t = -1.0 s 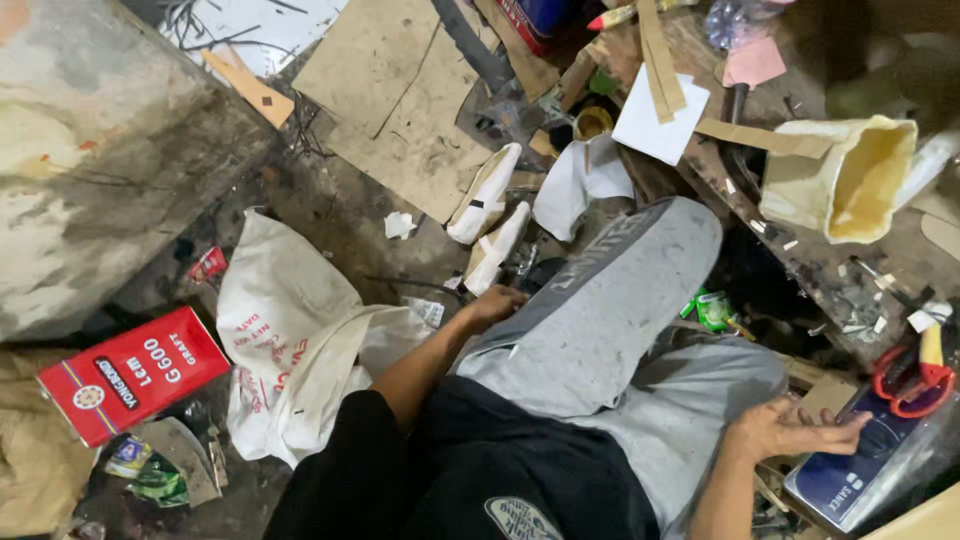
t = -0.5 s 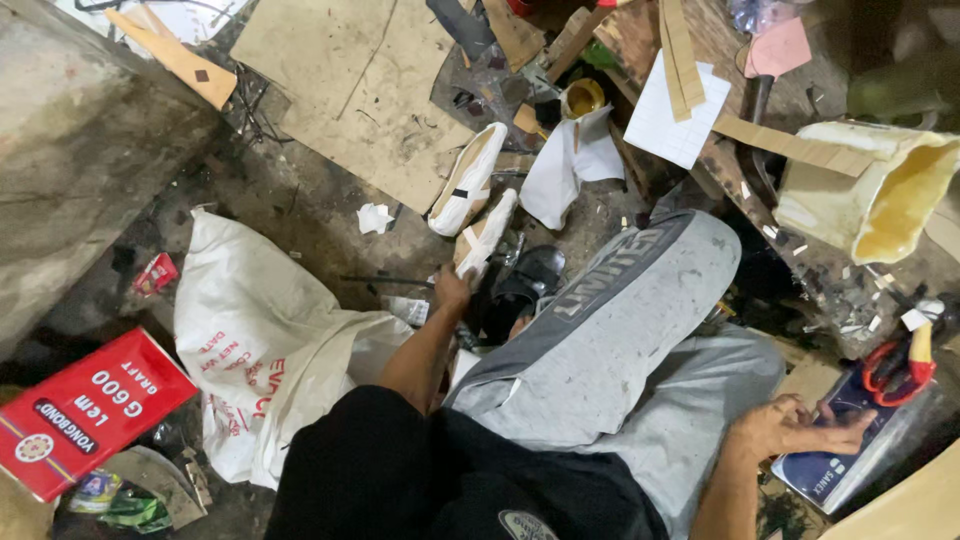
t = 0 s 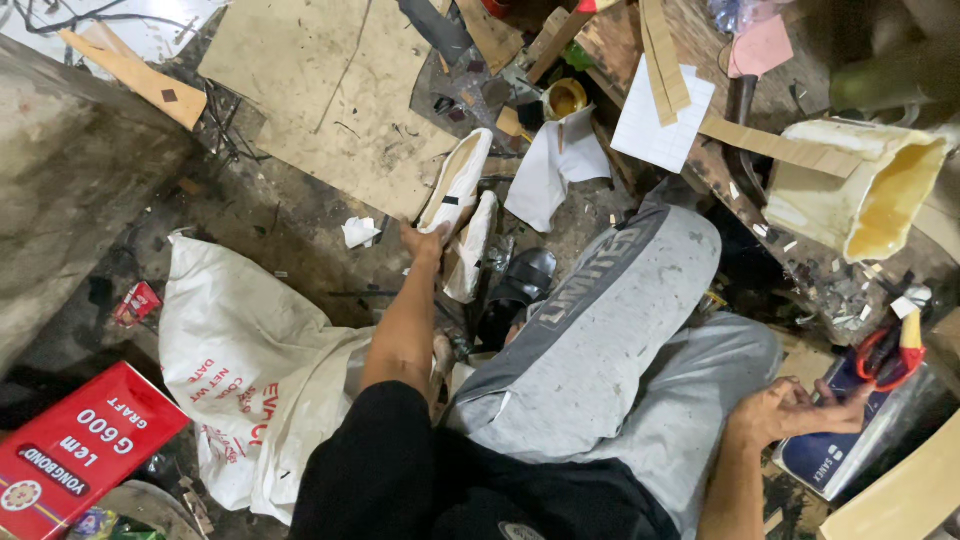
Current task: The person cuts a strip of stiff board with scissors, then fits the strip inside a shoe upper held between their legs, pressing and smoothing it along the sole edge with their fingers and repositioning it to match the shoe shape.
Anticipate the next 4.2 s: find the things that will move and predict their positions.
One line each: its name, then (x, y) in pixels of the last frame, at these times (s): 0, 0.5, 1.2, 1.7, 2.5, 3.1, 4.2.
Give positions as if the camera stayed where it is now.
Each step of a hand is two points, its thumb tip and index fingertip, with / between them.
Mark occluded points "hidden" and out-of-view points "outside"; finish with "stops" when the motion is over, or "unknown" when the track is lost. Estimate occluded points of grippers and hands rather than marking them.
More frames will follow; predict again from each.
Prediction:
white shoe upper on a last with black strap: (456, 183) (465, 200) (549, 273) (554, 286) (506, 300) (714, 366) (741, 410)
left hand: (454, 213)/(409, 203) (459, 237)/(434, 222) (520, 324)/(505, 252) (541, 336)/(525, 257) (495, 370)/(487, 321) (753, 511)/(804, 505) outside
right hand: (791, 381)/(870, 391) (799, 371)/(875, 390) (635, 395)/(779, 332) (662, 412)/(774, 338) (936, 227)/(885, 239) outside outside

